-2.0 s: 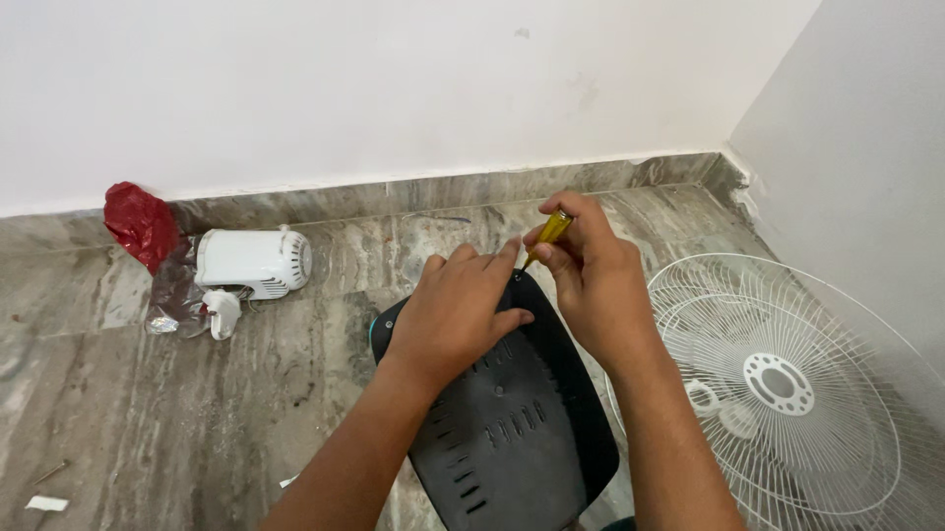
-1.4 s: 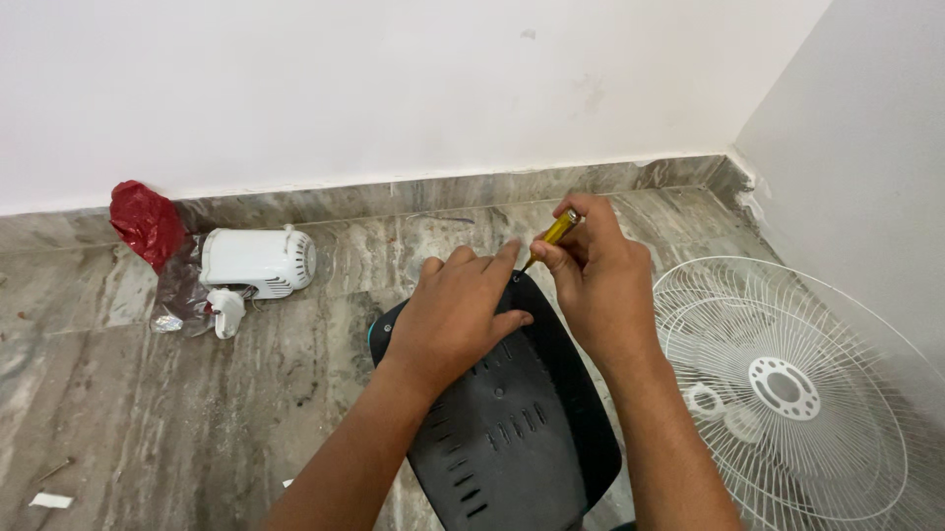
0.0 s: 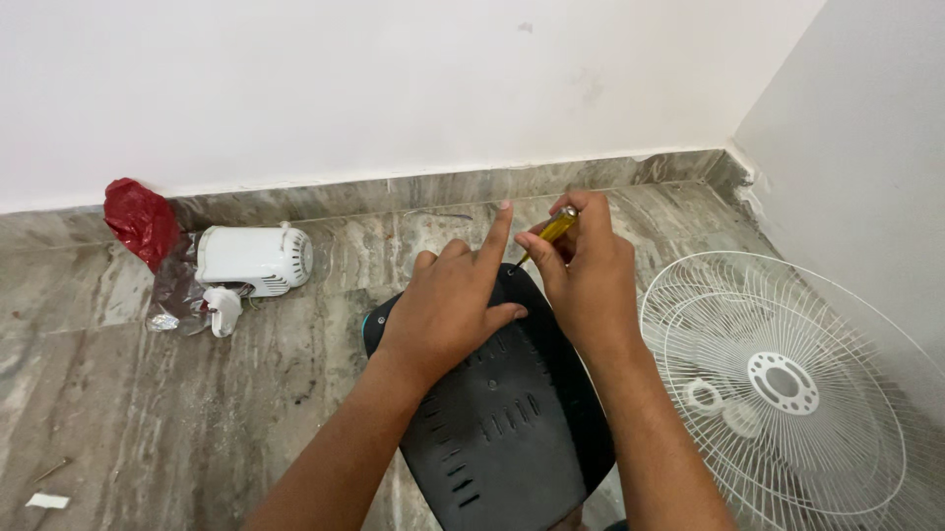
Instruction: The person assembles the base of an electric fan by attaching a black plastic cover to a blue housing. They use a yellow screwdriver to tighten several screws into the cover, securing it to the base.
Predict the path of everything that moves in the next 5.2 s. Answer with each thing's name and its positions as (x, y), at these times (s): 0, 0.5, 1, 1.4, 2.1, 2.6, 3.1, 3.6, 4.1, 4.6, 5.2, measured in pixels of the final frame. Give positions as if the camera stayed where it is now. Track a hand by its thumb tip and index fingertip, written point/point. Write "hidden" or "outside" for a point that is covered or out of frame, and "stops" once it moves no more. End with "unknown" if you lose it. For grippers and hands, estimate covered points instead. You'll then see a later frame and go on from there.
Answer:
fan base with black cover and blue housing: (493, 401) (493, 401) (500, 401) (499, 403) (502, 407) (503, 403) (500, 405) (491, 403) (451, 407) (467, 381) (463, 367)
yellow screwdriver: (551, 232) (552, 227) (550, 232) (554, 228) (549, 230) (551, 227) (556, 228) (600, 228) (525, 314) (486, 315) (466, 321)
left hand: (521, 320)/(502, 204) (521, 322)/(505, 207) (527, 322)/(508, 207) (526, 322)/(514, 206) (530, 324)/(512, 209) (526, 323)/(512, 208) (525, 323)/(509, 206) (511, 318)/(491, 245) (456, 311)/(441, 272) (419, 339)/(391, 294) (389, 344)/(378, 317)
right hand: (520, 233)/(558, 208) (518, 224)/(565, 200) (543, 240)/(549, 202) (538, 234)/(559, 204) (527, 242)/(542, 199) (529, 233)/(555, 210) (525, 227)/(570, 209) (581, 238)/(580, 228) (493, 332)/(521, 349) (461, 343)/(482, 326) (441, 341)/(453, 321)

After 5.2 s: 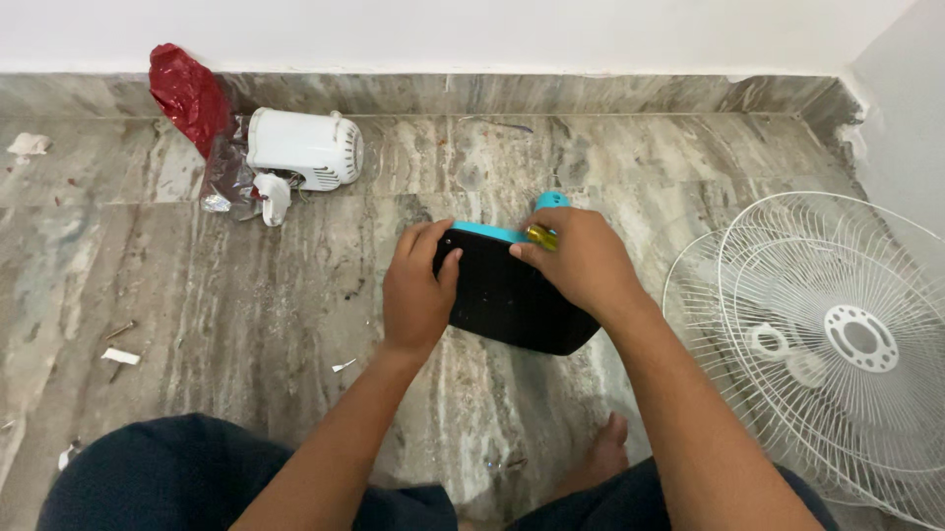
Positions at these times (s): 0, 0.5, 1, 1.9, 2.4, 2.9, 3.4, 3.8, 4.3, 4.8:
fan base with black cover and blue housing: (517, 286) (519, 279) (519, 279) (519, 279) (519, 279) (519, 279) (519, 279) (517, 276) (501, 276) (529, 303)
yellow screwdriver: (542, 236) (473, 268) (286, 335) (205, 337) (198, 330) (281, 313) (590, 247) (702, 266) (694, 257) (708, 263)
small silver screw: hidden hidden hidden hidden (192, 343) (223, 291) (533, 239) (645, 255) (647, 244) hidden
left hand: (458, 251)/(448, 221) (346, 293)/(342, 270) (235, 322)/(231, 319) (141, 357)/(143, 353) (193, 343)/(190, 338) (226, 281)/(231, 268) (453, 289)/(460, 277) (596, 287)/(594, 254) (585, 284)/(577, 247) (588, 234)/(551, 224)
right hand: (514, 254)/(526, 235) (441, 279)/(450, 273) (259, 345)/(268, 340) (191, 346)/(187, 326) (187, 340)/(196, 330) (256, 318)/(262, 299) (535, 249)/(538, 235) (648, 258)/(651, 247) (649, 252)/(651, 243) (668, 246)/(666, 244)

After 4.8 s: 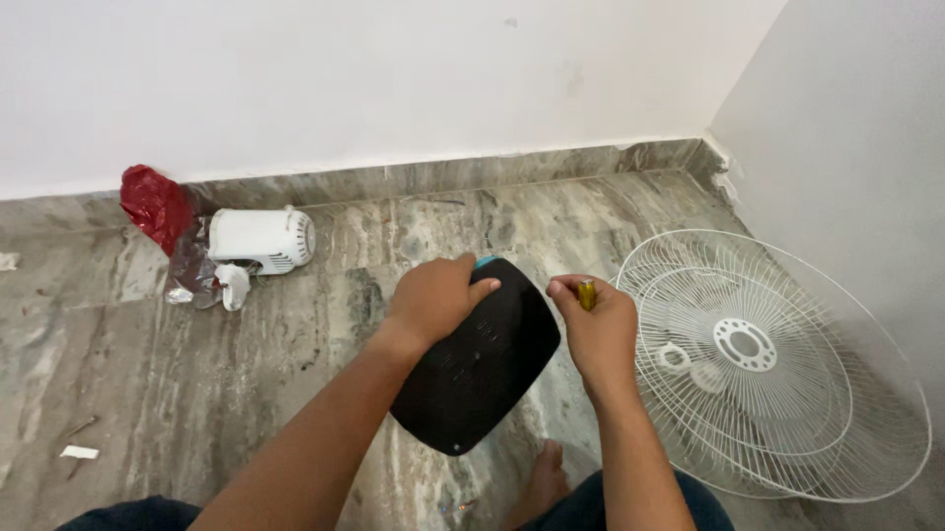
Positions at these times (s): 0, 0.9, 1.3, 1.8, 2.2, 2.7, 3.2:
fan base with black cover and blue housing: (472, 354) (450, 357) (454, 349) (461, 358) stops
yellow screwdriver: (586, 295) (487, 236) (511, 222) (513, 233) (520, 237) (523, 236) (562, 211)
small silver screw: hidden (337, 327) (339, 311) (348, 314) stops
small silver screw: hidden hidden (478, 222) (485, 231) (488, 234) (494, 237) (487, 233)
left hand: (493, 283)/(467, 278) (468, 243)/(463, 228) (474, 242)/(466, 228) (481, 248)/(474, 234) (488, 249)/(481, 237) (491, 250)/(482, 239) (485, 248)/(476, 226)
right hand: (552, 285)/(553, 283) (474, 238)/(467, 224) (491, 228)/(488, 218) (494, 234)/(492, 221) (499, 239)/(498, 228) (501, 237)/(499, 228) (541, 200)/(535, 188)

